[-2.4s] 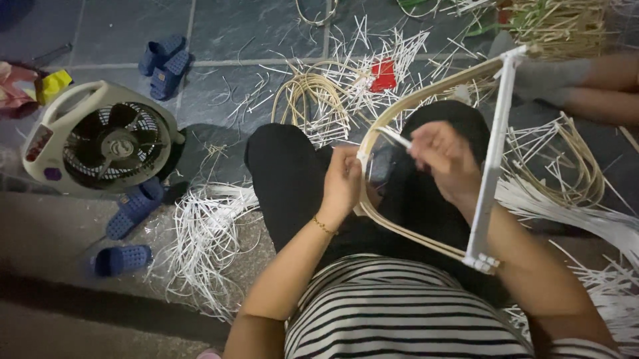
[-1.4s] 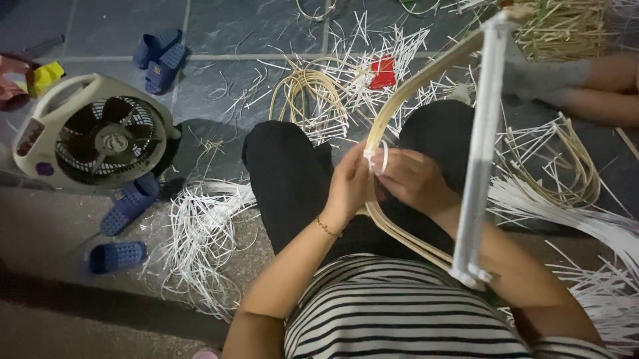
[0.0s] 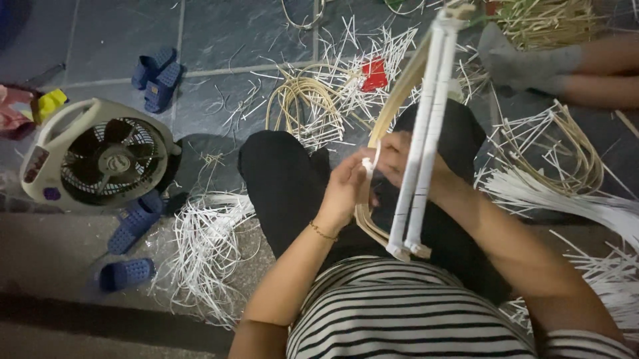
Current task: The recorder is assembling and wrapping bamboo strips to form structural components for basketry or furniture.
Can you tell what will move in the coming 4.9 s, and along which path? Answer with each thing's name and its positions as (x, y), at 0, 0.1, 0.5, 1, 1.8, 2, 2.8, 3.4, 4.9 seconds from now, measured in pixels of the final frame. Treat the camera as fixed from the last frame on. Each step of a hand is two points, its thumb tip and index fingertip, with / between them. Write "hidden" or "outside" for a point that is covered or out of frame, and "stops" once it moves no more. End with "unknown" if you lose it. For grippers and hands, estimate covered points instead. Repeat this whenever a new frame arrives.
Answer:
U-shaped bamboo frame with white crossbars: (404, 145) (408, 142) (399, 139) (380, 131) (352, 124) (351, 122) (364, 143) (400, 172) (377, 75)
thin white binding strip: (377, 155) (375, 154) (364, 157) (364, 159) (371, 160) (374, 159) (418, 130) (434, 145) (405, 177)
left hand: (362, 167)/(372, 154) (364, 167)/(374, 155) (360, 163)/(367, 151) (359, 165)/(368, 155) (370, 162)/(382, 151) (370, 163)/(383, 154) (366, 164)/(384, 165) (397, 188)/(404, 189) (406, 169)/(401, 137)
right hand: (377, 161)/(370, 150) (376, 162)/(368, 152) (373, 169)/(371, 166) (376, 170)/(378, 163) (376, 160)/(379, 153) (377, 161)/(380, 152) (436, 117)/(438, 117) (441, 148)/(435, 151) (468, 238)/(493, 234)

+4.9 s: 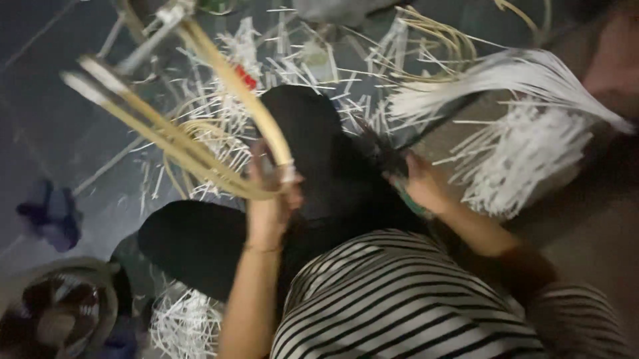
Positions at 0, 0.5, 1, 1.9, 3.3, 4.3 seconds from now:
U-shaped bamboo frame with white crossbars: (195, 110) (233, 148) (205, 157) (251, 186) (233, 205) (235, 203)
thin white binding strip: (288, 174) (195, 186) (160, 200) (196, 198) (202, 228) hidden
thin white binding strip: hidden hidden hidden (425, 99) (276, 237) (225, 209)
green-handled scissors: (397, 179) (431, 209) (431, 209) (431, 209) hidden hidden
left hand: (281, 168)/(262, 142) (209, 187)/(203, 192) (191, 197)/(182, 198) (199, 197)/(200, 190) (230, 221)/(224, 206) (226, 220)/(217, 204)
right hand: (390, 179)/(407, 162) (469, 194)/(466, 193) (490, 193)/(490, 201) (405, 121)/(393, 115) (248, 219)/(241, 222) (237, 204)/(242, 199)

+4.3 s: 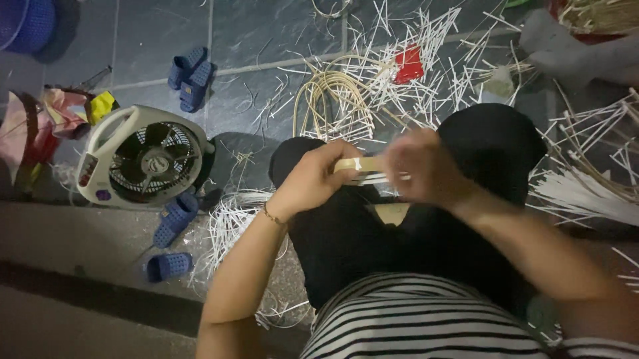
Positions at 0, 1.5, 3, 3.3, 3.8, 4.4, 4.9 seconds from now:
U-shaped bamboo frame with white crossbars: (373, 167) (372, 170) (366, 141) (422, 156) (365, 125) (397, 130) (375, 122)
thin white binding strip: (359, 166) (394, 141) hidden (377, 158) (462, 144) (479, 164) (469, 169)
left hand: (355, 175)/(359, 158) (359, 180)/(360, 166) (315, 151)/(321, 136) (339, 155)/(353, 154) (361, 166)/(372, 164) (366, 164)/(381, 160) (368, 168)/(378, 174)
right hand: (374, 168)/(379, 166) (370, 173)/(374, 179) (479, 78)/(467, 74) (397, 168)/(389, 159) (388, 144)/(389, 143) (394, 151)/(396, 150) (392, 151)/(397, 145)

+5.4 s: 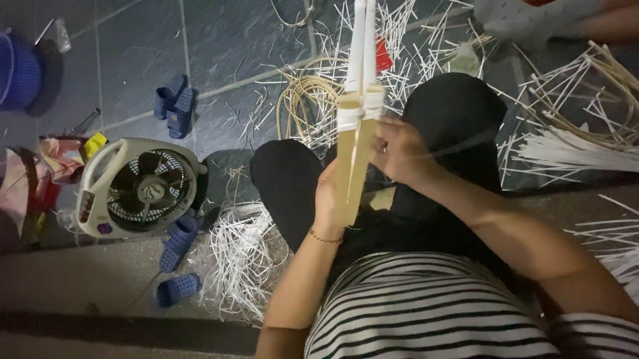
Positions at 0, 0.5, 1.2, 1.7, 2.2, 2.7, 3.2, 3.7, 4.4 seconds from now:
U-shaped bamboo frame with white crossbars: (356, 120) (365, 123) (382, 120) (352, 117) (363, 125) (355, 113) (339, 106) (382, 135) (321, 126)
thin white binding strip: (439, 153) (443, 158) (443, 160) (447, 151) (449, 155) (439, 145) (426, 133) (404, 154) (378, 180)
left hand: (345, 164)/(356, 158) (350, 163)/(360, 154) (348, 158)/(364, 154) (351, 165)/(358, 168) (350, 161)/(363, 154) (349, 162)/(359, 156) (342, 153)/(351, 147) (354, 157)/(367, 158) (365, 148)/(385, 148)
right hand: (364, 149)/(371, 145) (368, 155)/(367, 136) (364, 158)/(373, 150) (362, 155)/(366, 140) (370, 143)/(369, 130) (367, 158)/(368, 140) (369, 206)/(367, 198) (377, 192)/(368, 182) (475, 208)/(474, 194)

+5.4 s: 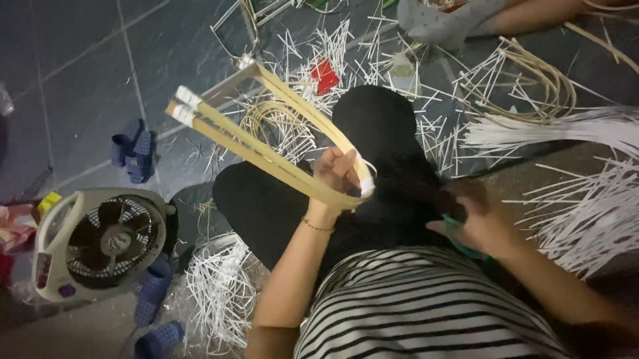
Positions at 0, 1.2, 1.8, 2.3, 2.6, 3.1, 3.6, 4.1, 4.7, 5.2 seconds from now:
U-shaped bamboo frame with white crossbars: (270, 135) (294, 147) (297, 161) (317, 185) (306, 180) (294, 182) (293, 186) (302, 182) (300, 177) (301, 174)
thin white binding strip: (367, 179) (269, 175) (264, 178) (271, 200) (269, 197) (265, 193) hidden hidden hidden hidden
thin white binding strip: hidden hidden (582, 212) (486, 91) (399, 149) (326, 220) (339, 216) (266, 127) (287, 178) (323, 180)
green-handled scissors: (454, 229) (507, 246) (507, 246) hidden hidden hidden hidden hidden hidden hidden
left hand: (352, 152)/(353, 155) (286, 189)/(271, 188) (275, 186)/(270, 172) (275, 198)/(278, 198) (283, 183)/(281, 184) (290, 196)/(284, 178) (286, 190)/(283, 177) (288, 195)/(281, 181) (286, 185)/(285, 171) (286, 186)/(288, 172)
right hand: (430, 222)/(448, 190) (615, 248)/(605, 248) (559, 213)/(560, 212) (429, 128)/(421, 120) (340, 165)/(341, 156) (302, 196)/(300, 199) (292, 180)/(296, 174) (278, 163)/(290, 162) (302, 183)/(304, 182) (296, 197)/(300, 193)

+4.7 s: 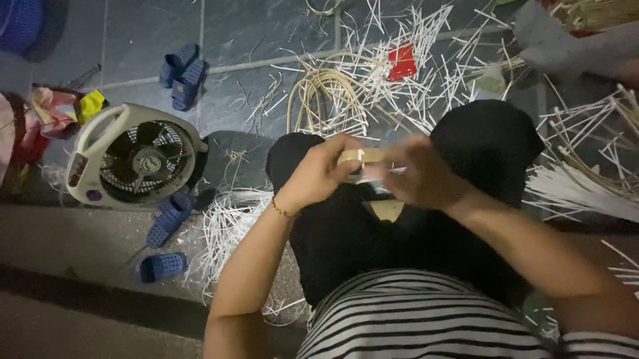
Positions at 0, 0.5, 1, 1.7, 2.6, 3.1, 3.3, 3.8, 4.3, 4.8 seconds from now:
U-shaped bamboo frame with white crossbars: (374, 160) (376, 157) (380, 162) (383, 165) (389, 159) (388, 167) (383, 163) (425, 153) (449, 144) (448, 135)
thin white binding strip: hidden hidden hidden hidden hidden hidden hidden (345, 190) (364, 195) (369, 194)
thin white binding strip: (361, 157) (403, 173) (349, 101) (373, 178) (380, 190) (365, 148) (366, 146) (377, 149) stops
left hand: (356, 164)/(360, 148) (357, 164)/(363, 151) (360, 173)/(363, 151) (366, 174)/(368, 161) (365, 167)/(369, 154) (367, 179)/(372, 159) (348, 165)/(358, 145) (345, 145)/(357, 148) (361, 153)/(373, 157) (368, 156)/(380, 162)
right hand: (375, 167)/(378, 167) (368, 181)/(371, 178) (354, 140)/(367, 150) (380, 193)/(381, 191) (379, 201)/(376, 194) (362, 143)/(378, 152) (382, 131)/(384, 136) (394, 156)/(391, 143) (385, 153)/(381, 153) (380, 158)/(391, 151)

